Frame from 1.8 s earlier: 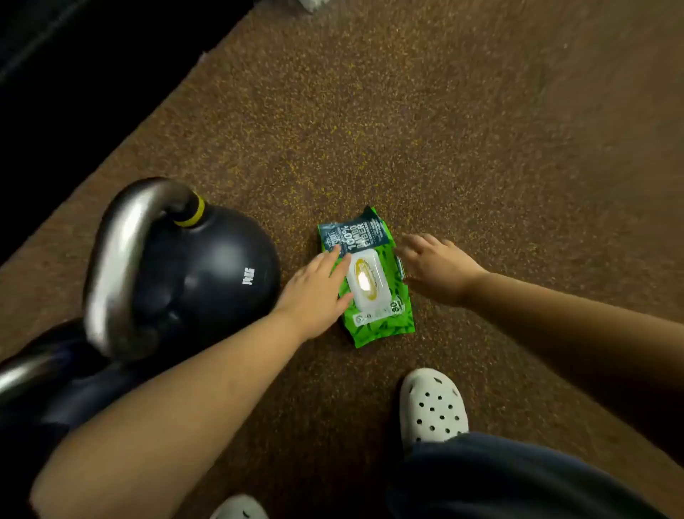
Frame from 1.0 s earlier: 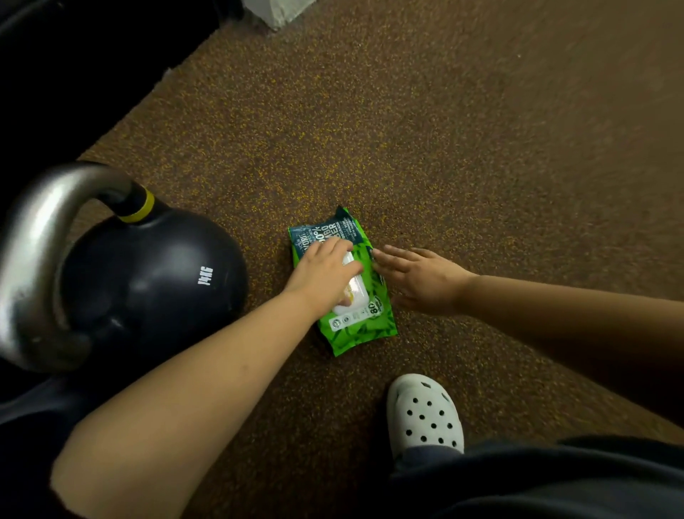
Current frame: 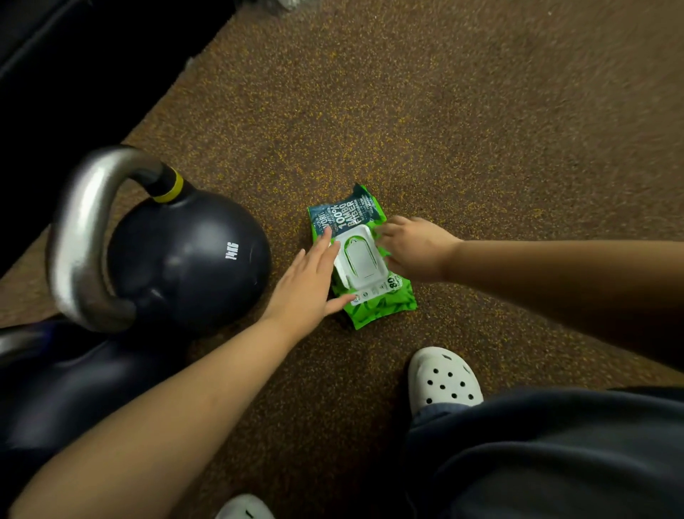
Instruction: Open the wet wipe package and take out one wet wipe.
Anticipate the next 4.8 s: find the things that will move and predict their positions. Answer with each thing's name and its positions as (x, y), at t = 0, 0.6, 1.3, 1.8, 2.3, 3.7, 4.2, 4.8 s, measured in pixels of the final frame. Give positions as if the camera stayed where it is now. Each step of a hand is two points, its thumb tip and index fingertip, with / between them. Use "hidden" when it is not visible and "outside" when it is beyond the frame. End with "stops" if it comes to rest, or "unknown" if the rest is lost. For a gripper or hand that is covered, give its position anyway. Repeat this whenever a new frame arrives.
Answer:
white wet wipe: hidden hidden (363, 265) (367, 273) (372, 277) (373, 196) (386, 192) (400, 192)
left hand: (356, 292)/(337, 235) (342, 296)/(317, 251) (361, 296)/(357, 253) (366, 307)/(361, 265) (368, 309)/(364, 269) (371, 293)/(361, 268) (360, 250)/(342, 242) (371, 253)/(331, 223)
right hand: (381, 256)/(375, 242) (363, 247)/(349, 236) (380, 270)/(373, 265) (357, 260)/(361, 251) (361, 259)/(366, 261) (404, 139)/(402, 144) (429, 118)/(423, 137) (433, 127)/(429, 139)

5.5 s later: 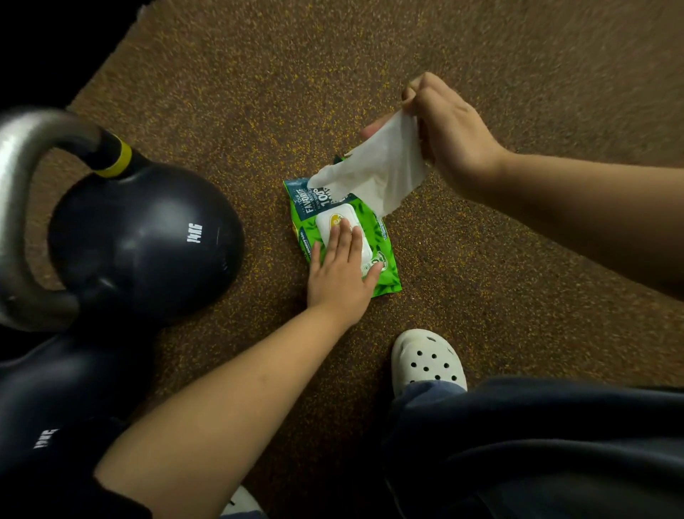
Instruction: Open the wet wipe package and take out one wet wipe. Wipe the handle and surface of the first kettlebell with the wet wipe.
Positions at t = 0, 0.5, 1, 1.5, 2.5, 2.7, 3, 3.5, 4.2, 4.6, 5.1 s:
green wet wipe package: (343, 231) (335, 247) stops
white wet wipe: (379, 166) (361, 160) (341, 143) (273, 136) hidden hidden hidden hidden outside outside outside
left hand: (377, 259)/(354, 221) (332, 169)/(311, 155) (308, 135)/(334, 134) (227, 155)/(184, 44) unknown
right hand: (410, 97)/(411, 99) (376, 80)/(379, 88) (314, 35)/(318, 35) (291, 140)/(234, 101) unknown

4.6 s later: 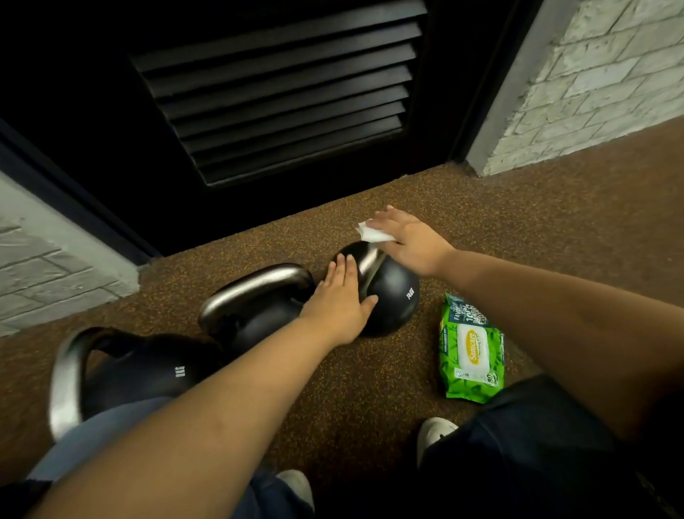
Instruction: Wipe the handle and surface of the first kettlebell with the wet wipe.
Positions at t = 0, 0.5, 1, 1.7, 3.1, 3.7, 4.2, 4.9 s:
white wet wipe: (375, 232) (376, 229) (393, 211) (375, 225) (367, 231) (383, 221) (370, 239) (374, 226)
left hand: (374, 292)/(348, 252) (402, 310)/(350, 254) (407, 322)/(350, 254) (396, 321)/(350, 255) (399, 333)/(352, 255) (395, 335)/(354, 254) (394, 327)/(346, 258) (397, 311)/(331, 283)
right hand: (382, 244)/(367, 219) (382, 224)/(377, 227) (401, 206)/(388, 222) (373, 233)/(365, 220) (373, 221)/(367, 225) (378, 212)/(387, 223) (360, 246)/(360, 248) (379, 212)/(388, 230)

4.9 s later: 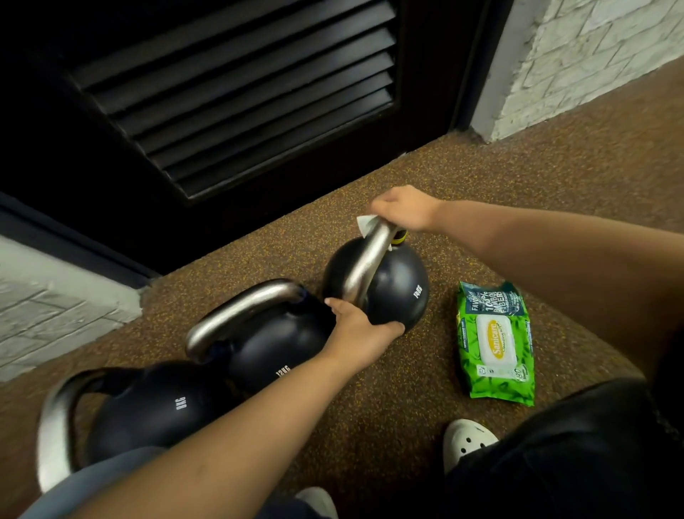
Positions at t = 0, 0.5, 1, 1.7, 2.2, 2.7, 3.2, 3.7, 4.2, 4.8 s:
white wet wipe: (368, 224) (387, 255) (335, 319) (373, 212) (391, 199) (383, 220) (377, 224) (372, 212) (368, 203) (363, 281)
left hand: (402, 320)/(326, 294) (401, 328)/(326, 294) (398, 345)/(374, 326) (401, 329)/(332, 274) (403, 335)/(332, 274) (372, 304)/(330, 261) (421, 242)/(430, 203) (401, 226)/(415, 193) (404, 223)/(411, 201) (371, 289)/(350, 247)
right hand: (371, 207)/(384, 226) (350, 237)/(365, 236) (333, 308)/(340, 300) (387, 196)/(384, 201) (402, 201)/(392, 217) (378, 232)/(383, 211) (412, 261)/(402, 223) (397, 302)/(408, 259) stops

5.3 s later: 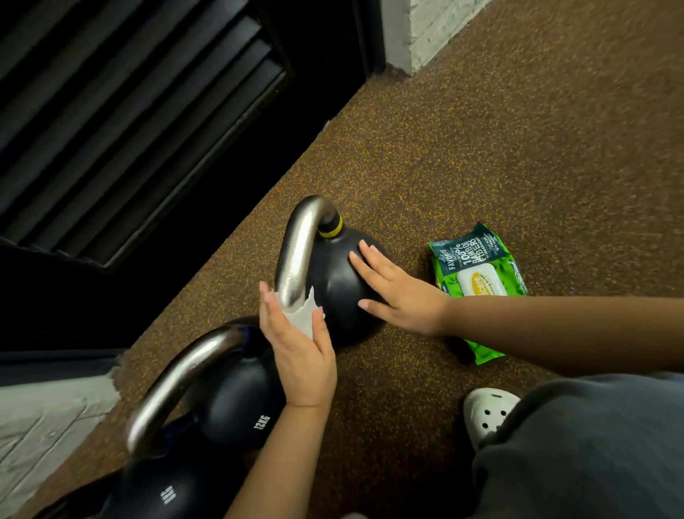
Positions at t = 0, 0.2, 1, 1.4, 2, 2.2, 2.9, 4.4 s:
white wet wipe: (300, 316) (298, 306) (305, 205) (276, 203) (336, 199) (321, 221) (288, 312) (302, 192)
left hand: (316, 307)/(268, 285) (307, 297)/(268, 261) (308, 242)/(305, 170) (327, 222)/(328, 202) (337, 204)/(335, 191) (320, 228)/(308, 182) (311, 295)/(269, 280) (309, 224)/(303, 162)

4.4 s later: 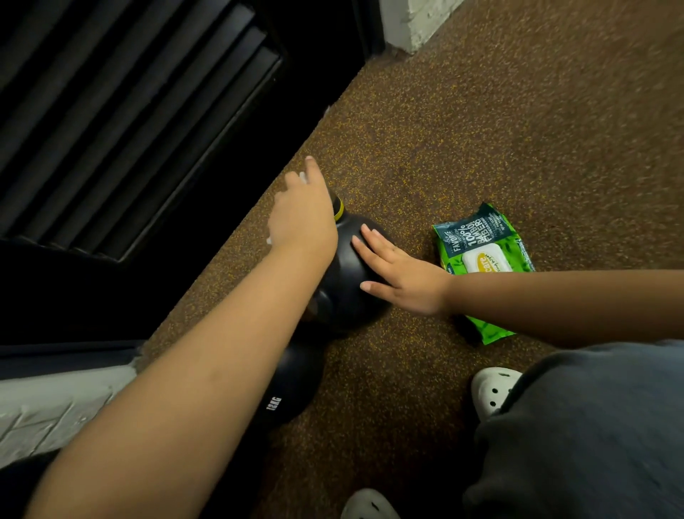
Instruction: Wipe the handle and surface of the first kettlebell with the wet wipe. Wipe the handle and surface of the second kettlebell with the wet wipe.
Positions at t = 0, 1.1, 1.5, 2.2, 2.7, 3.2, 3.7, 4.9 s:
white wet wipe: (301, 179) (337, 213) (316, 237) (295, 343) (218, 369) (78, 464) (128, 411) (169, 364)
left hand: (311, 210)/(302, 148) (343, 176)/(336, 177) (319, 227)/(288, 185) (301, 349)/(256, 305) (213, 356)/(172, 298) (47, 452)/(62, 405) (94, 418)/(95, 384) (191, 438)/(125, 410)
right hand: (362, 283)/(355, 234) (366, 283)/(355, 236) (364, 286)/(355, 237) (361, 280)/(354, 234) (264, 316)/(285, 303) (72, 502)/(42, 380) (151, 428)/(104, 380) (163, 367)/(175, 348)

